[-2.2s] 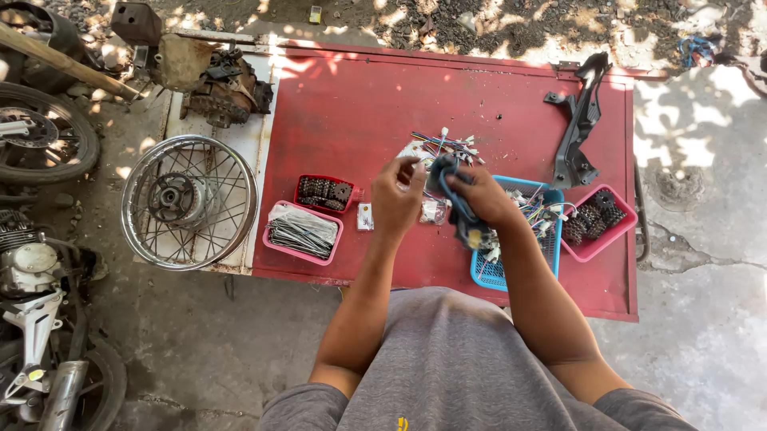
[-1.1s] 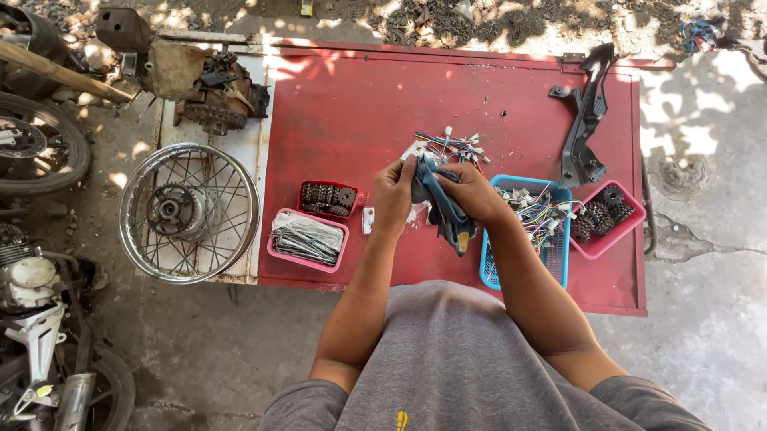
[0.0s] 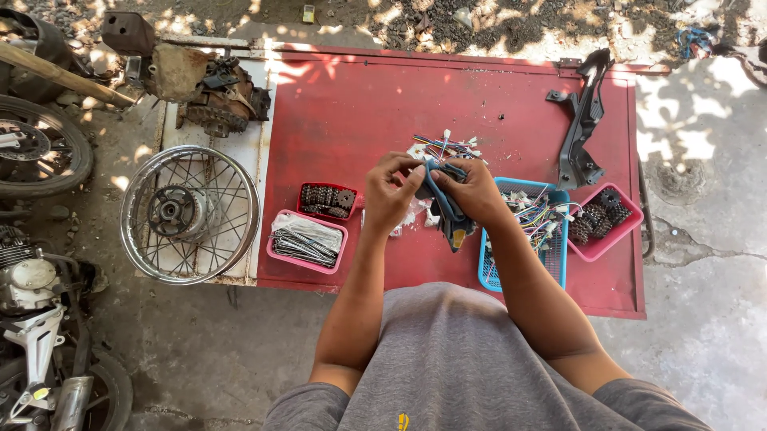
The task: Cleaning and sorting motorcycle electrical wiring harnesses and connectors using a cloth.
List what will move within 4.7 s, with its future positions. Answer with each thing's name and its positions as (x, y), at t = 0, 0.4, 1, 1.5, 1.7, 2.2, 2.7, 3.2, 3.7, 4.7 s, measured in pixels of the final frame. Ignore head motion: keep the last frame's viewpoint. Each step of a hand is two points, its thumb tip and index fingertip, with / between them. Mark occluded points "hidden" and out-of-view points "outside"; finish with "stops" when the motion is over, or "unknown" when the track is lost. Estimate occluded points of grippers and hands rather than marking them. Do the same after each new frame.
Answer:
blue-grey cleaning cloth: (447, 201) (449, 192) (447, 196) (482, 175) (495, 167) (436, 204) (456, 208) (478, 231) (579, 225) (524, 190)
red and blue wire harness: hidden hidden hidden (401, 163) (399, 151) (389, 152) (381, 153) (450, 169) (541, 188) hidden
left hand: (420, 169)/(422, 165) (422, 166)/(422, 166) (436, 178)/(431, 178) (387, 158)/(390, 164) (379, 148)/(381, 155) (417, 170)/(422, 168) (337, 127)/(348, 135) (433, 151)/(436, 160) (521, 175)/(515, 179) (487, 189)/(484, 181)
right hand: (434, 173)/(433, 181) (448, 156)/(446, 166) (447, 154)/(447, 168) (511, 146)/(494, 148) (525, 146)/(510, 144) (431, 182)/(439, 182) (447, 195)/(449, 199) (476, 202)/(476, 205) (590, 204)/(585, 202) (584, 187)/(565, 176)

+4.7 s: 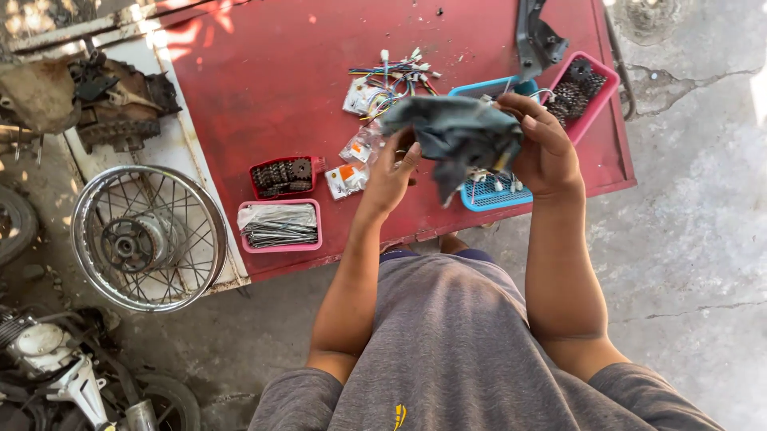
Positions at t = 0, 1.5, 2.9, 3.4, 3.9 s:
blue-grey cleaning cloth: (458, 138) (381, 149) (394, 116) (358, 133) (361, 161)
green wire harness with cream connector: hidden hidden (328, 112) (351, 85) (327, 106)
left hand: (417, 145)/(414, 129) (367, 157)/(372, 157) (339, 117)/(337, 117) (350, 123)/(352, 114) (329, 112)/(331, 103)
right hand: (524, 117)/(502, 104) (375, 131)/(378, 114) (415, 107)/(410, 78) (350, 98)/(345, 95) (338, 136)/(338, 129)

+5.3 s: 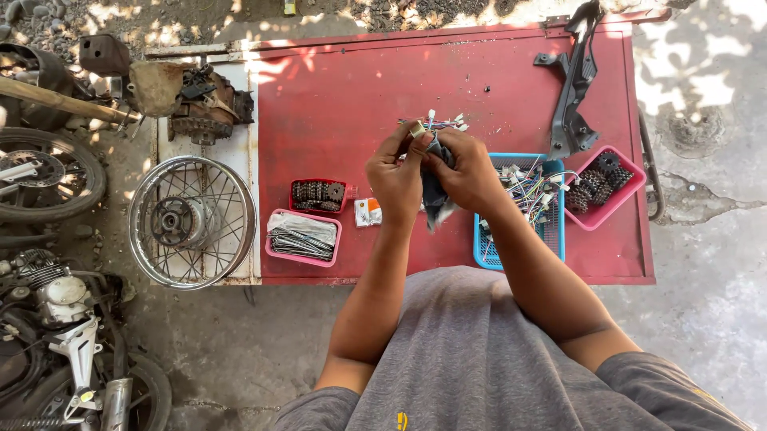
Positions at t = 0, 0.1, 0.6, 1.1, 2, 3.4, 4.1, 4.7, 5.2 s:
blue-grey cleaning cloth: (436, 186) (439, 184) (441, 202) (427, 125) (463, 124) (472, 141) (667, 138) (618, 129) (459, 189)
green wire harness with cream connector: (418, 131) (413, 129) (372, 142) (385, 143) (403, 152) hidden (567, 154) hidden hidden
left hand: (427, 137)/(416, 123) (415, 133)/(413, 122) (352, 127)/(356, 122) (407, 155)/(411, 141) (397, 161)/(394, 155) (452, 168)/(451, 169) (563, 149)/(565, 160) (477, 169)/(483, 162) (450, 196)/(456, 197)
right hand: (423, 156)/(427, 147) (421, 158)/(430, 152) (419, 193)/(428, 186) (442, 134)/(447, 98) (475, 122)/(465, 128) (482, 149)/(477, 161) (674, 142)/(665, 135) (624, 131)/(617, 128) (459, 203)/(463, 167)

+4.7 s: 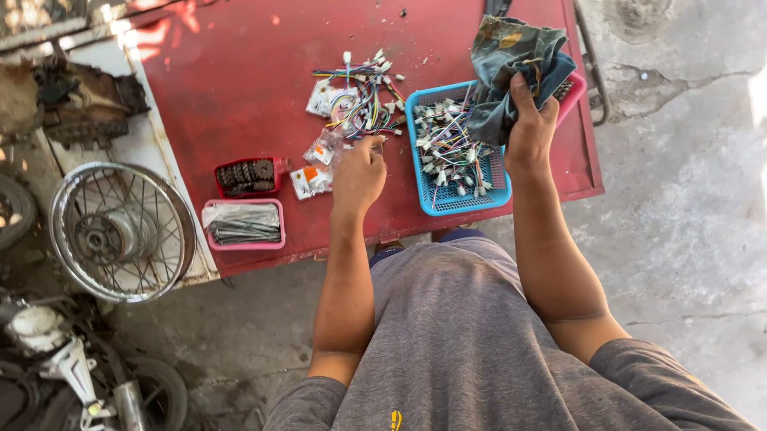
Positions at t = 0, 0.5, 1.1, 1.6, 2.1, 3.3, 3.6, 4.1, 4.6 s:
blue-grey cleaning cloth: (513, 74) (367, 167) (372, 176) (377, 174) (367, 148) (363, 182) (318, 136) (288, 186) (279, 168)
yellow and dark wire harness with white connector: hidden hidden hidden hidden (339, 119) (348, 204) (289, 167) hidden hidden
left hand: (372, 152)/(379, 138) (361, 177)/(369, 174) (339, 164)/(343, 165) (354, 164)/(350, 151) (344, 150)/(330, 137) (330, 152)/(330, 151) (264, 164)/(267, 169) (266, 173)/(263, 169) (259, 171)/(265, 162)
right hand: (519, 78)/(513, 73) (370, 185)/(365, 143) (366, 164)/(375, 169) (370, 158)/(384, 171) (373, 128)/(369, 133) (342, 170)/(332, 153) (327, 113)/(316, 103) (286, 184)/(266, 166) (286, 172)/(269, 135)

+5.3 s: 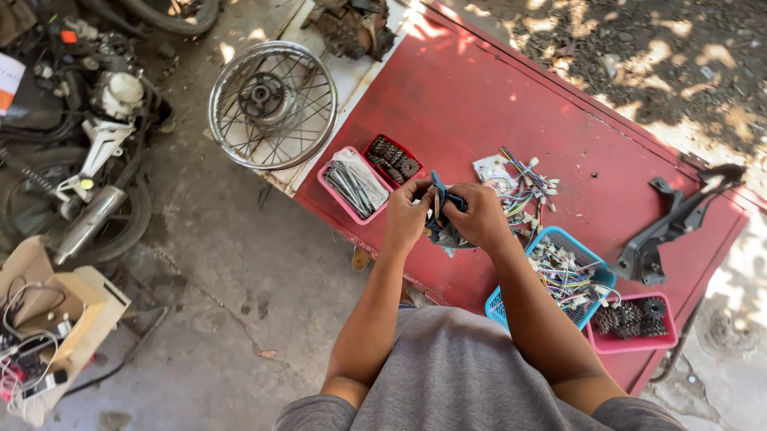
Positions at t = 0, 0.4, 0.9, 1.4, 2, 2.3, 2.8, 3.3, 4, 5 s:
blue-grey cleaning cloth: (446, 218) (428, 220) (420, 210) (425, 202) (396, 192) (402, 197) (448, 202) (473, 230) (458, 219) (435, 190)
yellow and dark wire harness with white connector: (434, 208) (407, 198) (405, 196) (368, 183) (389, 213) (385, 218) (426, 207) (460, 210) hidden (415, 183)
left hand: (437, 188)/(438, 184) (391, 177)/(394, 178) (406, 183)/(406, 176) (340, 161)/(336, 158) (394, 188)/(395, 186) (400, 184)/(401, 180) (432, 178)/(439, 179) (475, 198)/(475, 188) (446, 169)/(450, 167) (424, 163)/(433, 164)
right hand: (449, 204)/(448, 199) (429, 210)/(426, 205) (418, 199)/(418, 194) (423, 191)/(423, 195) (392, 187)/(397, 178) (398, 193)/(399, 185) (443, 197)/(448, 199) (473, 216)/(468, 207) (462, 202)/(451, 207) (427, 175)/(427, 179)

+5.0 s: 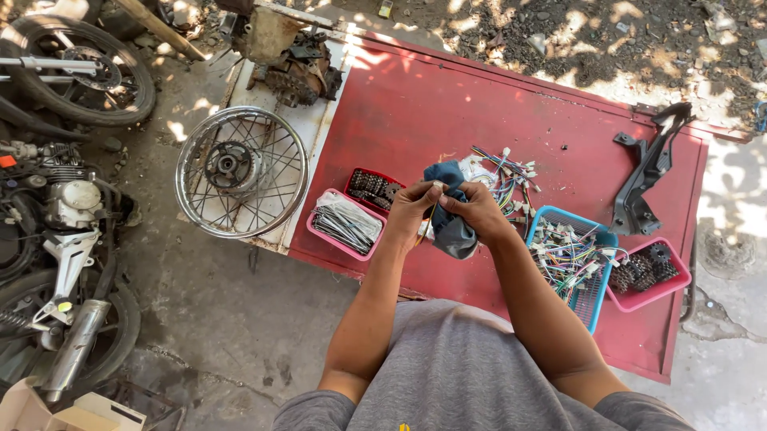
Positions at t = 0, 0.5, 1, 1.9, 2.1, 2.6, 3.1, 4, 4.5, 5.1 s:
blue-grey cleaning cloth: (452, 211) (447, 228) (450, 232) (483, 248) (520, 241) (627, 270) (587, 271) (461, 249) (461, 257) (531, 209)
yellow and dark wire harness with white connector: (431, 210) (443, 244) (424, 218) (447, 204) (489, 200) (588, 238) hidden hidden hidden hidden
red wire harness with white connector: hidden hidden hidden hidden hidden hidden hidden hidden (453, 231) (535, 180)
left hand: (435, 189)/(442, 187) (437, 193)/(445, 191) (406, 178)/(413, 179) (419, 172)/(426, 174) (463, 181)/(461, 182) (564, 223)/(557, 221) (513, 238)/(505, 239) (453, 240)/(451, 237) (454, 241)/(455, 246) (511, 184)/(515, 184)
right hand: (440, 199)/(440, 202) (441, 205)/(434, 201) (439, 225)/(434, 223) (475, 236)/(475, 238) (528, 218)/(525, 216) (633, 252)/(630, 257) (586, 253)/(588, 261) (462, 238)/(467, 231) (459, 251)/(463, 250) (567, 202)/(537, 190)

